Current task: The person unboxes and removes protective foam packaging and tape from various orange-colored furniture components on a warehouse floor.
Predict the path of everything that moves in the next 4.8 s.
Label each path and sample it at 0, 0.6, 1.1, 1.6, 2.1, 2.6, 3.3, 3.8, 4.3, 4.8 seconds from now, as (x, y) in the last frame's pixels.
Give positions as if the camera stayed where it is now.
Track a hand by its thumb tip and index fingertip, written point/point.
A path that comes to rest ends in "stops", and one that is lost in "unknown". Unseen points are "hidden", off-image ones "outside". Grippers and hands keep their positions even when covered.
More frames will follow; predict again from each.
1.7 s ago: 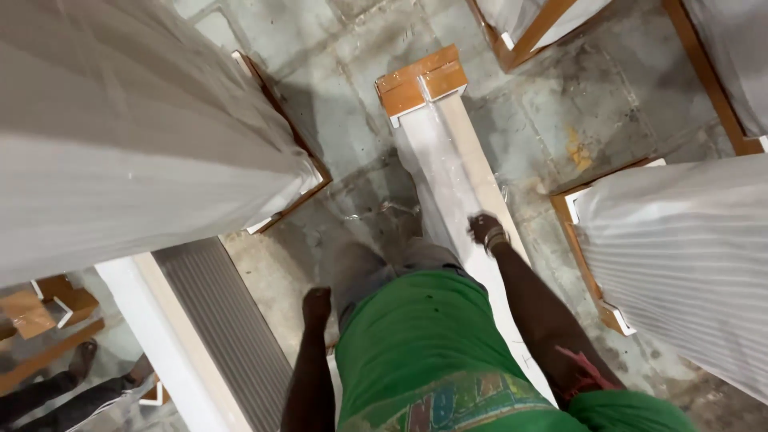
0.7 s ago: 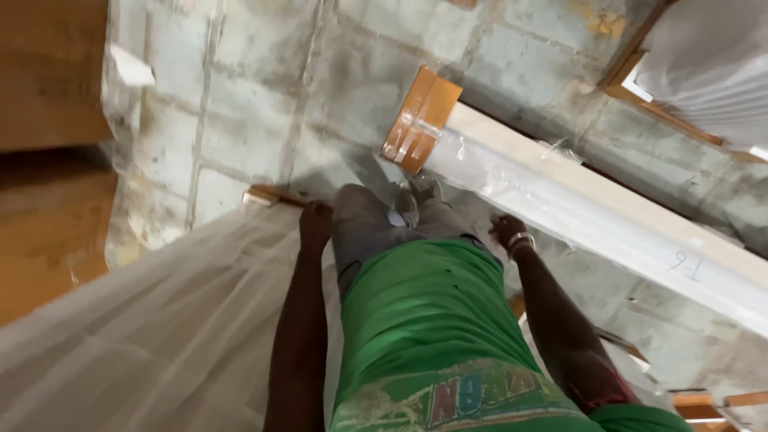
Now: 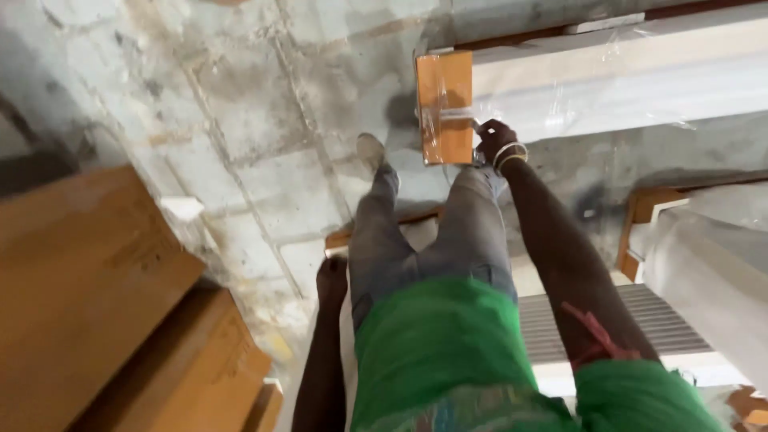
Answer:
orange cardboard edge strip: (426, 109) (426, 109) (426, 109) (416, 104) (415, 110) (414, 103) (404, 110) (397, 111) (381, 91) (407, 117)
small metal cutter blade: (476, 126) (463, 110) (452, 96) (444, 100) (437, 104) (430, 108) (454, 111) (449, 114) stops
left hand: (342, 260)/(339, 260) (334, 188)/(329, 190) (446, 55)/(414, 40) (425, 63)/(416, 47) (424, 65)/(415, 46) (420, 60)/(415, 43) (405, 76)/(394, 68) (395, 86)/(397, 89) (377, 63)/(379, 53) (420, 85)/(417, 97)
right hand: (478, 147)/(476, 139) (444, 137)/(448, 125) (453, 100)/(458, 96) (436, 111)/(435, 101) (440, 131)/(440, 125) (435, 121)/(435, 110) (456, 116)/(457, 114) (452, 115)/(454, 120) stops

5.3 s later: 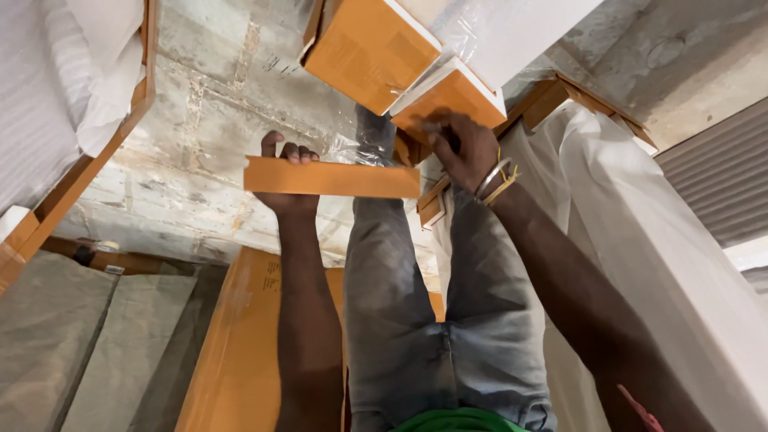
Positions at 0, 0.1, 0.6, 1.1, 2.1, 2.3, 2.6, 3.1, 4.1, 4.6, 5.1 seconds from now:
orange cardboard edge strip: (332, 179) (321, 181) (294, 165) (285, 142) (314, 226) (321, 228) (320, 241) (322, 285) (607, 228) (738, 202) outside
small metal cutter blade: (430, 127) (420, 147) hidden hidden hidden hidden hidden hidden hidden hidden hidden
left hand: (250, 159)/(277, 139) (244, 154)/(271, 127) (233, 106)/(285, 95) (225, 83)/(277, 86) (231, 137)/(286, 143) (246, 146)/(293, 156) (224, 133)/(286, 136) (297, 145)/(329, 138) (239, 146)/(234, 131) unknown
right hand: (432, 138)/(437, 122) (426, 157)/(425, 138) (380, 177)/(380, 157) (396, 171)/(397, 164) (379, 190)/(381, 182) (368, 188)/(370, 175) (343, 234)/(361, 219) (328, 268)/(325, 255) (417, 310)/(429, 300) outside/(745, 199) outside

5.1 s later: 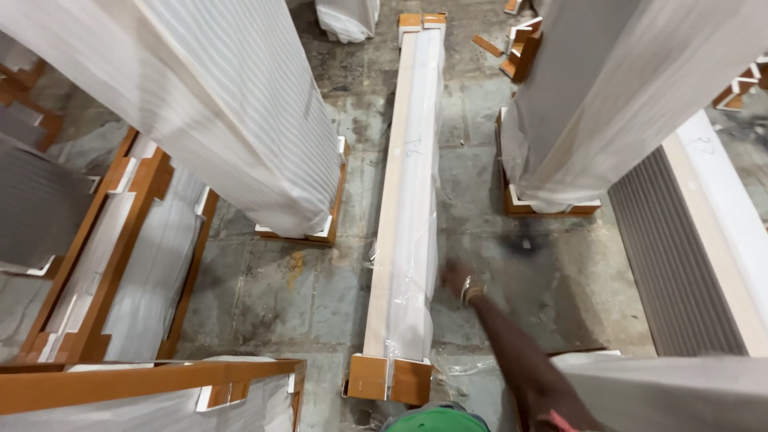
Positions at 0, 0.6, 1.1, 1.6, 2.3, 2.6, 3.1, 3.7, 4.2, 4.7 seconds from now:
orange cardboard edge strip: (486, 226) (470, 96) hidden hidden hidden hidden hidden hidden hidden hidden
orange foam-lined corner protector: (368, 377) (368, 377) (368, 377) (369, 379) (374, 397) (374, 397) (365, 401) (352, 382) (348, 370) (378, 387)
small metal cutter blade: hidden hidden hidden (387, 401) (389, 430) (398, 394) (386, 424) (372, 365) (335, 345) (344, 369)
left hand: (286, 406)/(288, 408) (307, 289)/(307, 291) outside (371, 382)/(366, 354) (373, 390)/(375, 370) (375, 387)/(373, 369) (366, 390)/(369, 370) (356, 362)/(348, 359) (352, 371)/(329, 371) (340, 402)/(367, 405)
right hand: (442, 272)/(446, 278) (504, 403)/(500, 389) (474, 401)/(478, 407) (388, 403)/(390, 404) outside/(397, 431) (396, 399)/(399, 398) (392, 425)/(394, 420) (374, 367)/(377, 367) (339, 341)/(341, 340) (347, 365)/(350, 364)

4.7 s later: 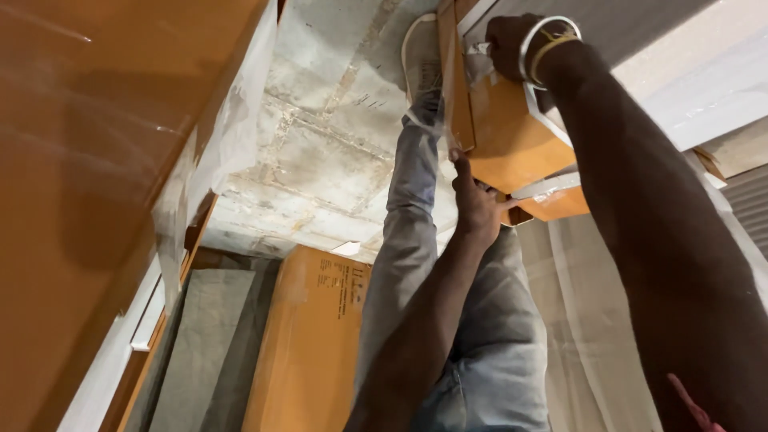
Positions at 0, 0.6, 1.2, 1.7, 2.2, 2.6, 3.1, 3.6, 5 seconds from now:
orange foam-lined corner protector: (516, 138) (520, 147) (529, 198) (548, 359) (543, 329) (621, 287) (600, 275) (609, 283) (606, 337)
orange foam-lined corner protector: (557, 199) (557, 199) (557, 199) (557, 199) (557, 199) (590, 190) (573, 186) (578, 194) (571, 237)
small metal cutter blade: (478, 49) (485, 72) (580, 148) (651, 205) (604, 226) (572, 197) (554, 167) (556, 164) (670, 220)
left hand: (454, 156)/(479, 154) (475, 145)/(465, 164) (478, 217)/(481, 200) (519, 325)/(541, 302) (535, 324)/(536, 294) (588, 255)/(608, 226) (575, 244)/(589, 217) (582, 257)/(589, 232) (572, 304)/(580, 285)
right hand: (494, 54)/(494, 45) (502, 73)/(488, 62) (514, 52)/(513, 49) (634, 201)/(640, 210) (604, 220)/(613, 205) (570, 205)/(559, 202) (555, 179)/(543, 176) (557, 172)/(547, 172) (668, 230)/(670, 223)

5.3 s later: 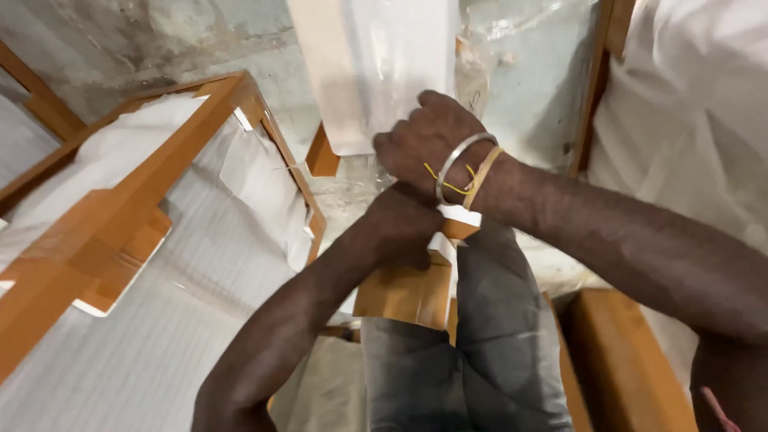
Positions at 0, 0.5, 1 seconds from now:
orange foam-lined corner protector: (406, 290) (393, 294) (392, 328)
orange foam-lined corner protector: (456, 221) (442, 212) (407, 222)
left hand: (415, 261)/(446, 232) (413, 255)/(420, 229) (414, 291)/(417, 263)
right hand: (409, 165)/(409, 150) (401, 165)/(397, 146) (394, 163)/(389, 147)

